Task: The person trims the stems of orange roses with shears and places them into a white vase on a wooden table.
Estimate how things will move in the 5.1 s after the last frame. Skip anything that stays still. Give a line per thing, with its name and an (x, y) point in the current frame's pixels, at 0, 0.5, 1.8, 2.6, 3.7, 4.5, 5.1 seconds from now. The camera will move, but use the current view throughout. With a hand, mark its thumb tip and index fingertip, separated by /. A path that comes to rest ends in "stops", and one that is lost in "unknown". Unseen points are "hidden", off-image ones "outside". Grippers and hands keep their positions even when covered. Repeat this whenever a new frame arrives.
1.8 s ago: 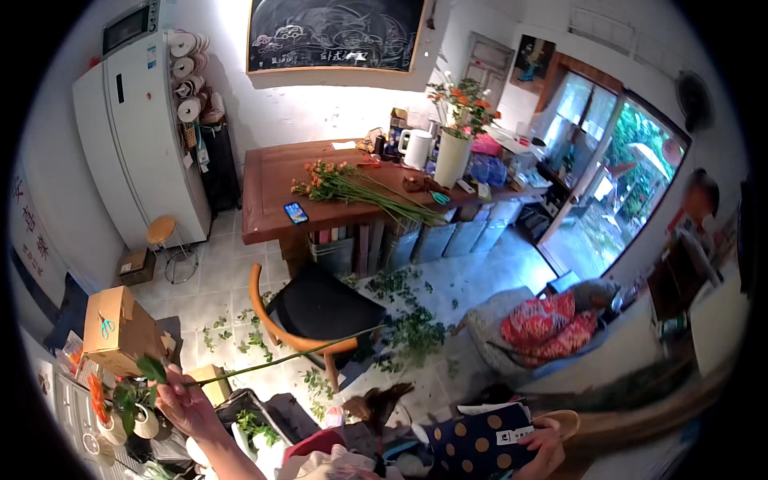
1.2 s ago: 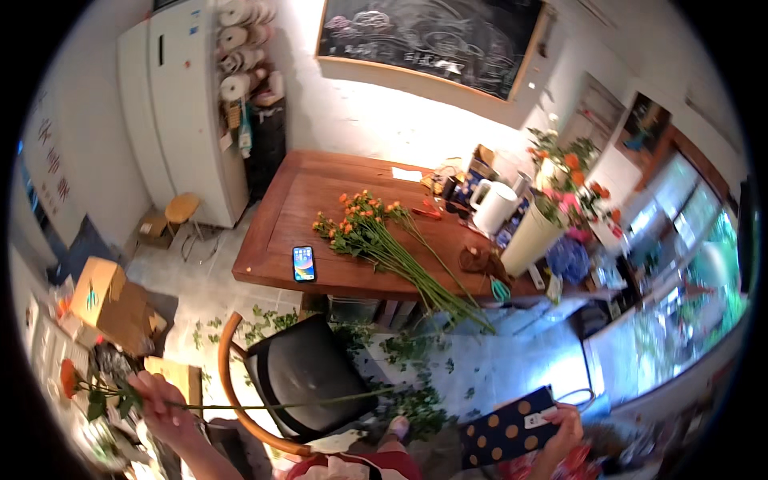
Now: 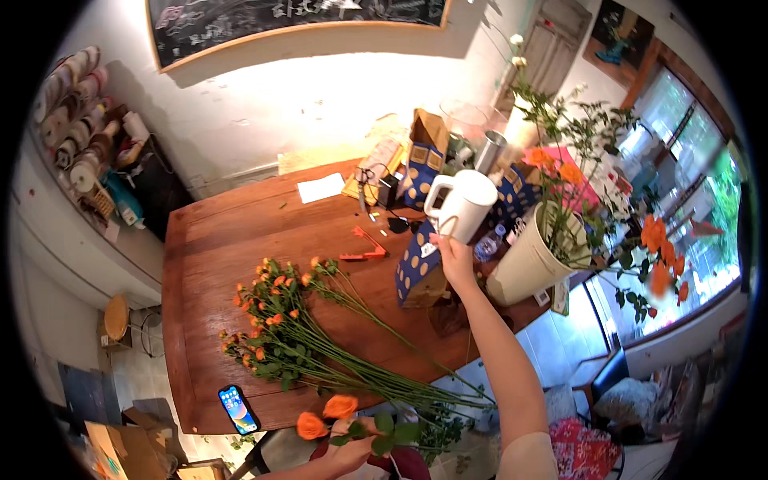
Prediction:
orange rose stem with two blooms: (364, 437) (433, 455) (373, 466) (378, 461) (372, 462) (379, 460) (380, 461)
left hand: (372, 443)/(370, 444) (440, 453)/(445, 446) (386, 471)/(386, 465) (386, 465)/(387, 460) (378, 467)/(381, 455) (384, 466)/(388, 452) (382, 466)/(388, 451)
right hand: (441, 239)/(435, 238) (451, 460)/(458, 446) (377, 471)/(386, 466) (383, 475)/(394, 476) (390, 466)/(393, 461) (395, 463)/(399, 455) (397, 467)/(391, 462)

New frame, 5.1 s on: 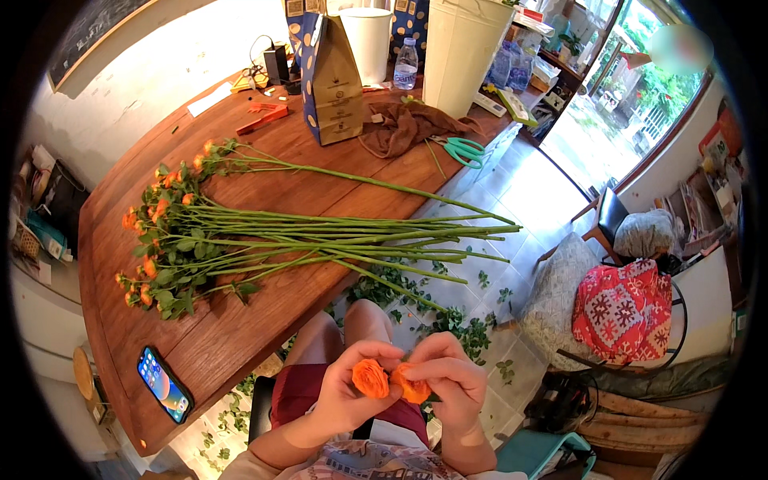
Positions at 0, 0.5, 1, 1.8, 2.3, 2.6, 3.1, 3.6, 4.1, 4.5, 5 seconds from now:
orange rose stem with two blooms: (391, 380) (388, 386) (393, 384) (388, 382) (403, 401) (395, 399) (398, 396) (398, 395) (395, 388) (392, 399) (395, 406)
left hand: (401, 391)/(395, 352) (406, 401)/(400, 356) (406, 398)/(402, 358) (408, 407)/(392, 360) (405, 423)/(407, 367) (401, 420)/(398, 356) (408, 412)/(403, 369) (407, 408)/(403, 364) (407, 408)/(395, 367) (410, 401)/(371, 356) (405, 408)/(372, 364)
right hand: (427, 377)/(410, 372) (420, 387)/(404, 371) (433, 380)/(411, 371) (420, 391)/(411, 370) (448, 411)/(420, 396) (424, 416)/(409, 392) (436, 403)/(422, 381) (442, 393)/(436, 374) (438, 392)/(437, 385) (430, 411)/(439, 392) (395, 425)/(404, 382)

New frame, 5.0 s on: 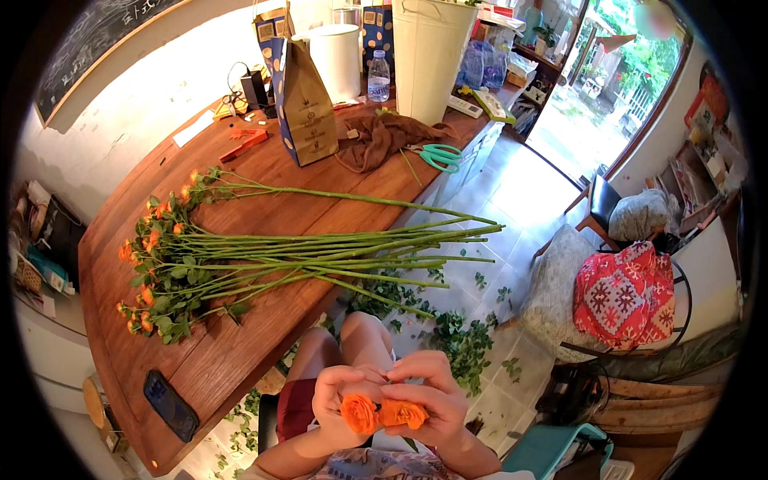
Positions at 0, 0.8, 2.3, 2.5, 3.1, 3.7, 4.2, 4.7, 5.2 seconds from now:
orange rose stem with two blooms: (380, 413) (426, 391) (416, 363) (421, 364) (421, 373) (413, 375) (416, 380) (418, 368) (423, 374)
left hand: (392, 415)/(356, 374) (406, 399)/(405, 385) (406, 396)/(413, 372) (405, 386)/(417, 374) (401, 388)/(417, 377) (399, 380)/(406, 384) (396, 387)/(410, 381) (407, 406)/(411, 366) (404, 404)/(409, 384)
right hand: (381, 431)/(387, 389) (425, 386)/(420, 365) (412, 390)/(429, 387) (416, 390)/(425, 386) (419, 404)/(431, 384) (417, 404)/(423, 384) (419, 402)/(423, 382) (424, 392)/(427, 376) (435, 398)/(447, 376)

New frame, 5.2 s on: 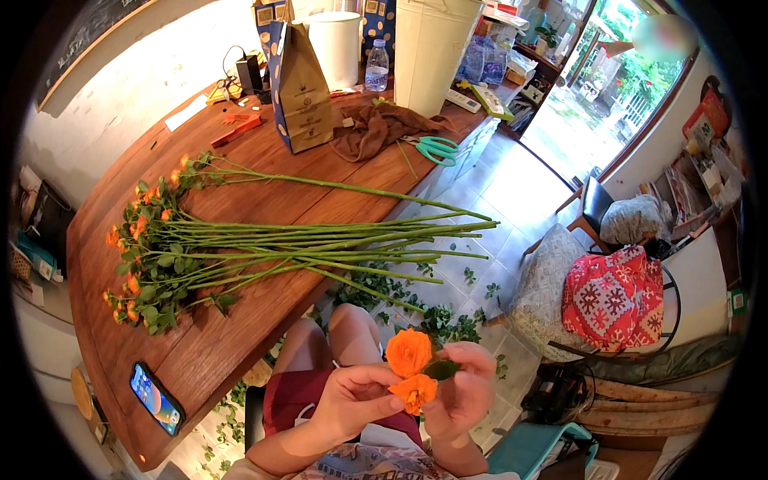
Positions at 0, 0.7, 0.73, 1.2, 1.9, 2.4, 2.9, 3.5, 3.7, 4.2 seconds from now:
orange rose stem with two blooms: (415, 372) (406, 367) (405, 367) (405, 371) (456, 349) (423, 360) (244, 375) (279, 306) (319, 309) (309, 278)
teal-handled shears: (432, 148) (432, 148) (432, 148) (432, 148) (432, 148) (432, 148) (425, 151) (564, 379) (552, 381) (533, 372)
left hand: (395, 402)/(401, 382) (384, 375)/(394, 378) (385, 374)/(394, 378) (394, 377)/(397, 381) (405, 368)/(410, 360) (423, 366)/(425, 355) (322, 378)/(329, 371) (212, 293)/(218, 285) (254, 292)/(260, 283) (317, 279)/(321, 277)
right hand: (428, 398)/(441, 375) (409, 396)/(413, 380) (411, 396)/(415, 380) (413, 398)/(421, 389) (423, 359)/(427, 354) (439, 372)/(444, 350) (437, 158)/(432, 139) (564, 408)/(543, 362) (543, 406)/(534, 368) (532, 389)/(532, 376)

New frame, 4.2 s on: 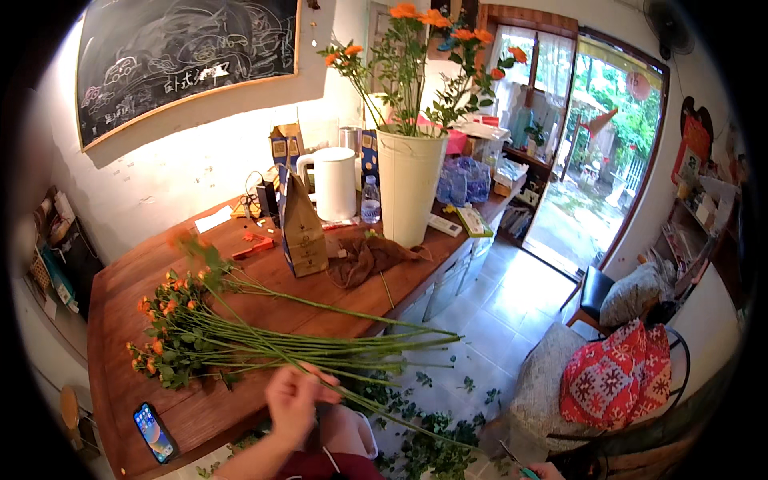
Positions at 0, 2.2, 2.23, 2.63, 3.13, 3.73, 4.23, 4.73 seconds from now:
orange rose stem with blooms and buds: (324, 306) (324, 306) (324, 306) (324, 306) (324, 306) (356, 231) (349, 403) (319, 403)
teal-handled shears: (521, 466) (405, 273) stops
smartphone: (155, 432) (155, 432) (155, 432) (160, 426) (119, 398) stops
left hand: (305, 366)/(309, 366) (85, 398)/(87, 401) (91, 405)/(92, 406) (188, 444)/(147, 423) (136, 416)/(114, 393) (221, 417)/(223, 411) (342, 430)/(338, 416) (323, 433)/(312, 425)
right hand: outside/(522, 470) (347, 318)/(344, 310) (341, 326)/(337, 318) (288, 389)/(281, 377) (314, 303)/(309, 282) (383, 298)/(385, 304) (372, 459)/(371, 467) (405, 335)/(403, 334)

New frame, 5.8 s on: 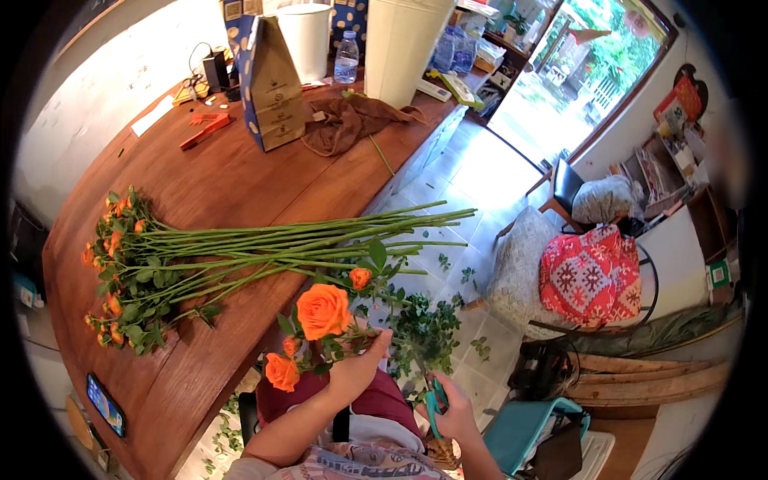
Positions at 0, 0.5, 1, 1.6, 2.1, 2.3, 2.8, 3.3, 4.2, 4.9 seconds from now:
orange rose stem with blooms and buds: (348, 336) (387, 349) (380, 327) (379, 341) (393, 336) (392, 341) (356, 343) (373, 365) (358, 389) (379, 353)
teal-handled shears: (432, 394) (430, 393) (433, 402) (427, 402) (475, 240) (373, 166) (348, 187) stops
left hand: (386, 336)/(376, 339) (403, 353)/(397, 354) (394, 349)/(394, 332) (400, 351)/(400, 341) (396, 342)/(398, 337) (402, 342)/(398, 335) (384, 340)/(381, 325) (387, 377)/(386, 365) (305, 361)/(307, 358) (317, 360)/(322, 355)
right hand: (415, 407)/(434, 375) (416, 406)/(431, 379) (414, 409)/(433, 377) (409, 407)/(426, 386) (450, 248)/(466, 222) (375, 176)/(386, 157) (407, 360)/(400, 342) (395, 367)/(397, 351) (356, 338)/(350, 339) (388, 344)/(389, 337)

